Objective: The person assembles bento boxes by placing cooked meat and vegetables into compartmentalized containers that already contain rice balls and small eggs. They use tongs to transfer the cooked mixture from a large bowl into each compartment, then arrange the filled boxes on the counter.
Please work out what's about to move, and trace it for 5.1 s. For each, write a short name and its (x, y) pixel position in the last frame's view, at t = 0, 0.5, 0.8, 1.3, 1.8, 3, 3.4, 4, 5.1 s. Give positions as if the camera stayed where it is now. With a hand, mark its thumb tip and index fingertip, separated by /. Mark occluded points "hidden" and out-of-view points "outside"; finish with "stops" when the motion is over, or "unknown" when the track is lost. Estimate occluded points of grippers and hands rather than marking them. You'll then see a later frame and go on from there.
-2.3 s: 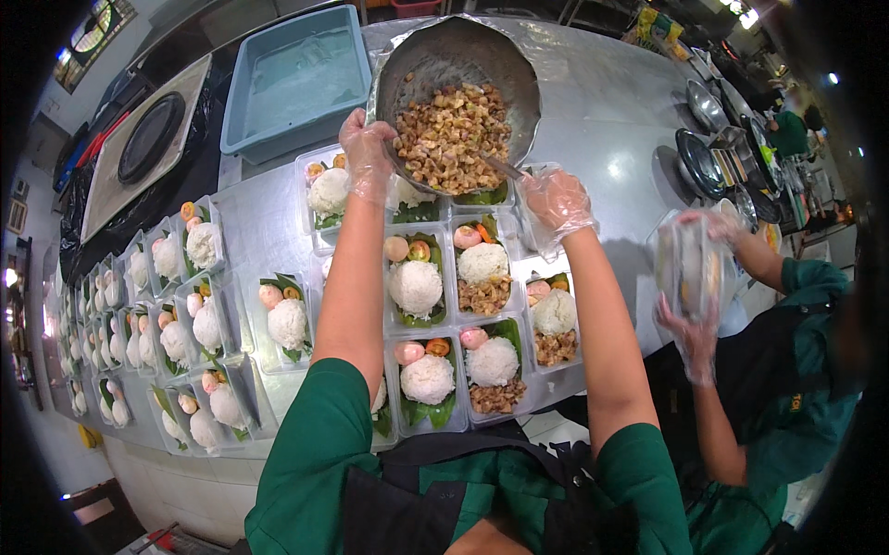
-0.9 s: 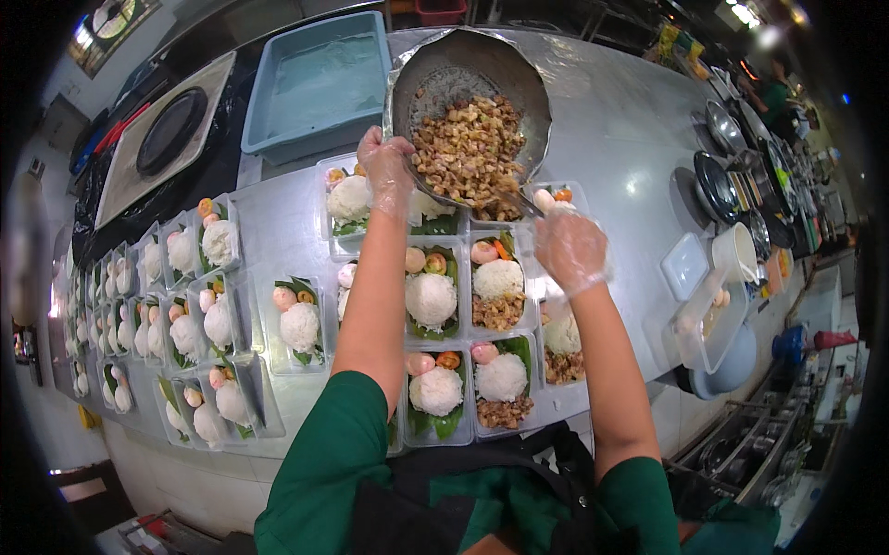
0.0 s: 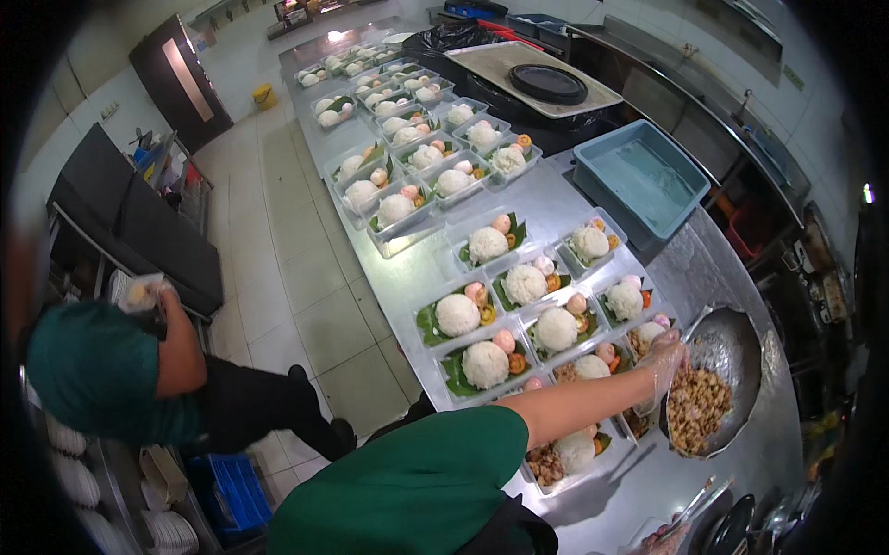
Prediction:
large metal bowl of cooked meat: (711, 382) (685, 443) (686, 455) (683, 447) (683, 447) (683, 447) (683, 447) (683, 447) (705, 456)
metal tongs: (699, 502) (704, 518) (716, 508) (726, 461) (711, 349) (673, 400) (659, 433) outside outside
left hand: (683, 352)/(677, 346) (679, 421)/(680, 417) (702, 432)/(696, 436) (516, 333)/(551, 317) (221, 212)/(222, 178) (214, 211)/(234, 197) (308, 234)/(321, 211) (511, 403)/(528, 419) (652, 462)/(654, 459)
right hand: (656, 540)/(663, 526) (676, 534)/(681, 524) (697, 509)/(703, 497) (698, 419)/(703, 404) (665, 375)/(675, 360) (607, 364)/(631, 356) (614, 470)/(609, 462) outside outside

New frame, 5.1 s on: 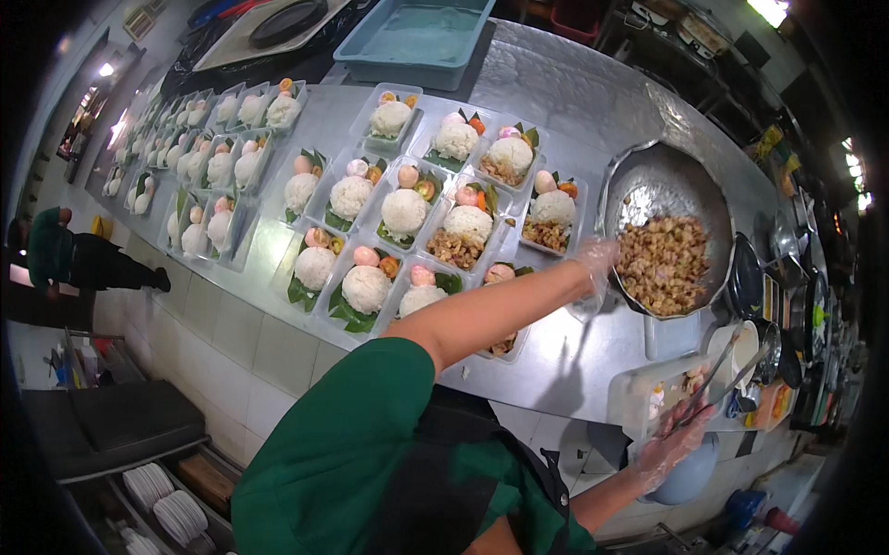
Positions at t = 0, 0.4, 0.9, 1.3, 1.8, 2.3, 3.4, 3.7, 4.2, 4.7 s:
large metal bowl of cooked meat: (667, 229) (518, 79) (446, 68) (460, 73) (471, 82) (470, 77) (456, 66) (432, 50) (431, 65) (468, 87)
metal tongs: (720, 377) (612, 140) (482, 129) (467, 143) (463, 150) (487, 138) (458, 166) (459, 144) (449, 164) (559, 244)
left hand: (617, 263)/(618, 259) (455, 110)/(458, 111) (397, 91)/(401, 88) (408, 94)/(410, 88) (416, 92)/(416, 88) (416, 87)/(416, 84) (405, 85)/(417, 83) (381, 70)/(394, 68) (378, 83)/(393, 79) (414, 101)/(432, 101)
right hand: (711, 408)/(698, 386) (624, 182)/(635, 186) (494, 144)/(505, 165) (476, 154)/(489, 177) (471, 163)/(482, 185) (494, 151)/(506, 173) (457, 178)/(475, 193) (470, 165)/(485, 187) (454, 179)/(464, 196) (572, 288)/(558, 277)

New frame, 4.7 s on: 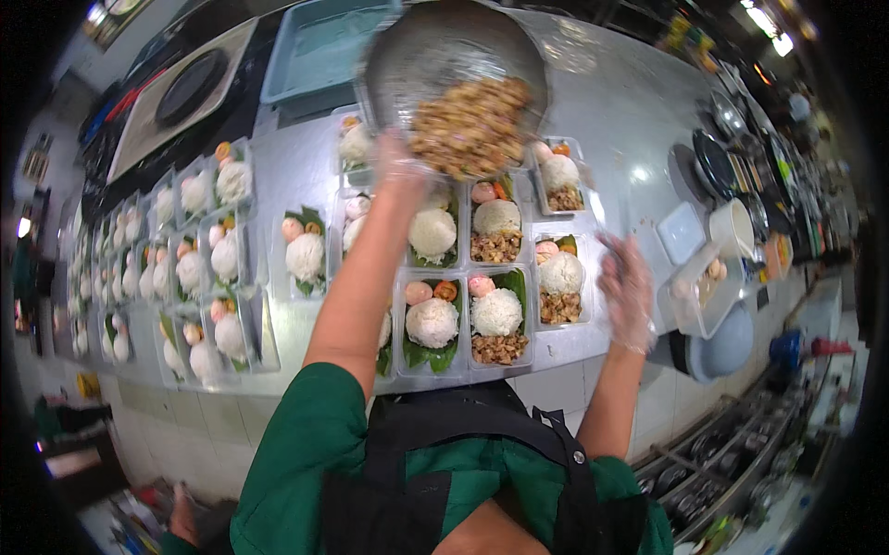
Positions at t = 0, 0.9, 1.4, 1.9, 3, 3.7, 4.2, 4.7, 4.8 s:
large metal bowl of cooked meat: (453, 89) (647, 226) stops
metal tongs: (597, 211) (710, 313) (693, 282) (655, 258) (682, 302) (675, 303) (663, 284) (610, 280) (612, 289)
clear bento box with rice, egg and meat: (500, 137) (500, 137) (500, 137) (500, 137) (500, 137) (529, 114) (552, 131) stops
clear bento box with rice, egg and meat: (560, 175) (560, 175) (560, 175) (560, 175) (558, 200) (566, 200) stops
left hand: (397, 120)/(411, 114) (630, 239)/(624, 234) (528, 277)/(527, 256) (519, 329)/(509, 288) (546, 161)/(542, 157) (548, 131)/(540, 127) (505, 154)/(490, 153) (407, 147)/(399, 144) (415, 137)/(407, 135)
right hand: (627, 244)/(605, 238) (731, 333)/(713, 325) (706, 310)/(693, 311) (675, 285)/(665, 298) (696, 332)/(685, 335) (689, 328)/(678, 328) (654, 320)/(655, 315) (608, 320)/(613, 310) (609, 328)/(614, 321)

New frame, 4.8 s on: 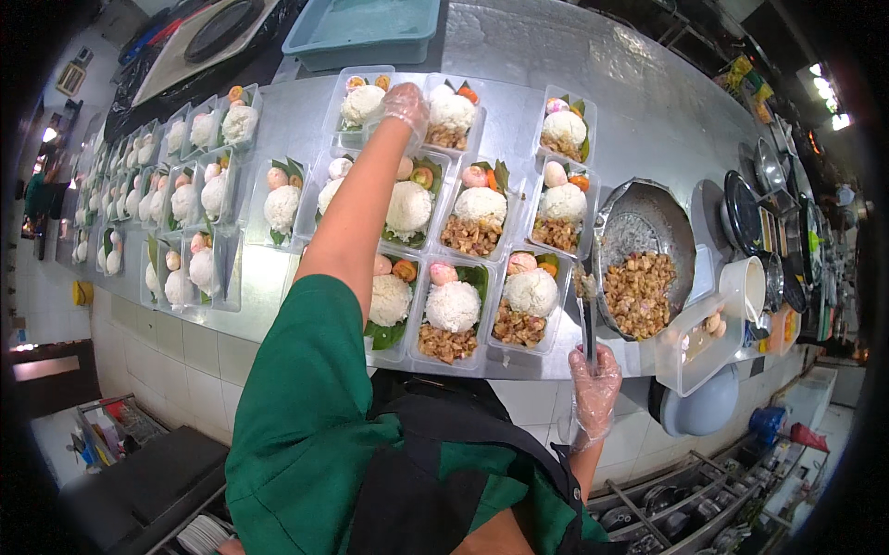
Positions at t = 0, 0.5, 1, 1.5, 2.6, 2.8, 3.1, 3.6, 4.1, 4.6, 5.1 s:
metal tongs: (588, 314) (584, 313) (570, 304) (582, 301) (546, 248) (544, 251) (548, 259) (565, 280) (470, 122) (436, 115) (317, 208)
clear bento box with rice and egg: (361, 104) (361, 104) (381, 102) (435, 125) (444, 125) stops
clear bento box with rice and egg: (450, 117) (510, 127) stops
clear bento box with rice and egg: (282, 203) (282, 203) (282, 203) (282, 203) (275, 201) (258, 196) (249, 191) stops
clear bento box with rice and egg: (332, 190) (332, 190) (332, 190) (332, 190) (332, 190) (327, 182) (312, 172) (353, 179) (358, 187) (363, 197) (361, 189)
clear bento box with rice and egg: (317, 286) (317, 286) (317, 286) (317, 286) (309, 278) (294, 264) (288, 263) (280, 257) stops
left hand: (423, 109)/(416, 106) (466, 119)/(457, 115) (417, 122)/(406, 111) (448, 147)/(443, 141) (292, 238)/(295, 208) (278, 226)/(281, 199) (289, 207)/(284, 183) (367, 220)/(370, 205) (436, 143)/(445, 84) (441, 148)/(470, 80) (353, 220)/(392, 152)
right hand: (572, 355)/(581, 349) (569, 353)/(578, 346) (558, 346)/(569, 336) (572, 343)/(582, 335) (540, 300)/(550, 287) (538, 302)/(550, 287) (543, 310)/(555, 298) (558, 323)/(568, 311) (461, 177)/(473, 173) (438, 152)/(453, 163) (334, 244)/(352, 226)

